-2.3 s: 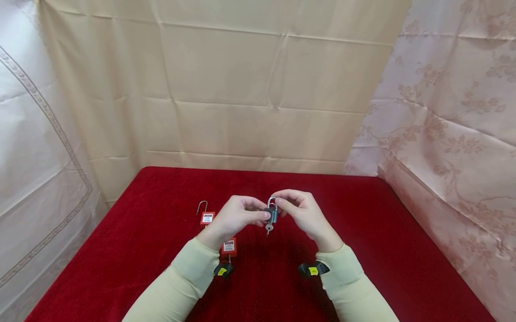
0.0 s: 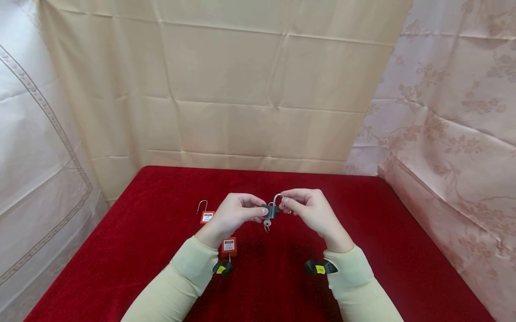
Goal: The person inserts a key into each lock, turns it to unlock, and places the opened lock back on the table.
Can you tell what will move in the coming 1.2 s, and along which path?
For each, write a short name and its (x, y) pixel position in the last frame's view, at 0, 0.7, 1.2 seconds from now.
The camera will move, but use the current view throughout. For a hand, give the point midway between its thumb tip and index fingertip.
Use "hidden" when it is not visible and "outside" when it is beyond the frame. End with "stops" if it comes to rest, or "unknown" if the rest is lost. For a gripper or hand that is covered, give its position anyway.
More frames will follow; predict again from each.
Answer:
left hand: (268, 209) (266, 207) (260, 202)
right hand: (281, 199) (287, 189) (291, 185)

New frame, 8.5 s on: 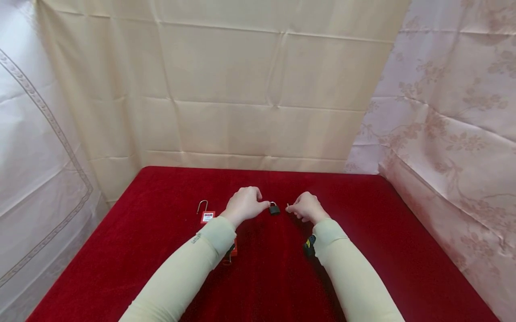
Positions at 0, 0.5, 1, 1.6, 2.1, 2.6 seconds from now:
small silver key: (288, 207) (288, 207) (287, 207) (287, 205) (294, 193) (294, 195)
right hand: (290, 212) (291, 213) (289, 212) (289, 211) (294, 198) (294, 199)

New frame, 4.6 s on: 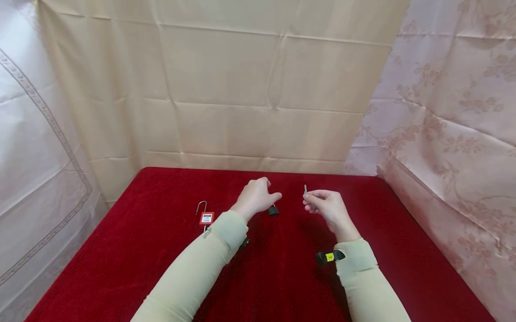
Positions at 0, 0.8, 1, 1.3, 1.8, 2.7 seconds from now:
left hand: (275, 191) (274, 206) (274, 209) (274, 210) (275, 209) (279, 210)

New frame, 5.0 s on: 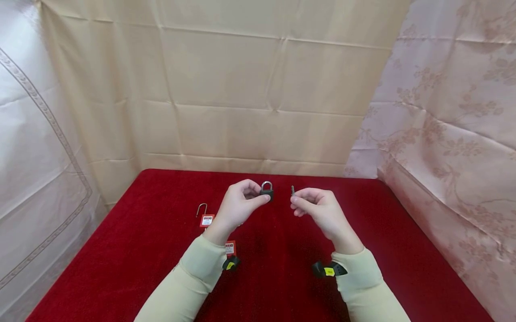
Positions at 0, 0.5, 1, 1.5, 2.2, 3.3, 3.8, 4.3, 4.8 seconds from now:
small silver key: (293, 191) (288, 193) (278, 200) (263, 210) stops
left hand: (267, 196) (263, 194) (261, 193) (257, 190) (258, 193) stops
right hand: (293, 200) (289, 202) (277, 207) (263, 219) (260, 221) (263, 219) stops

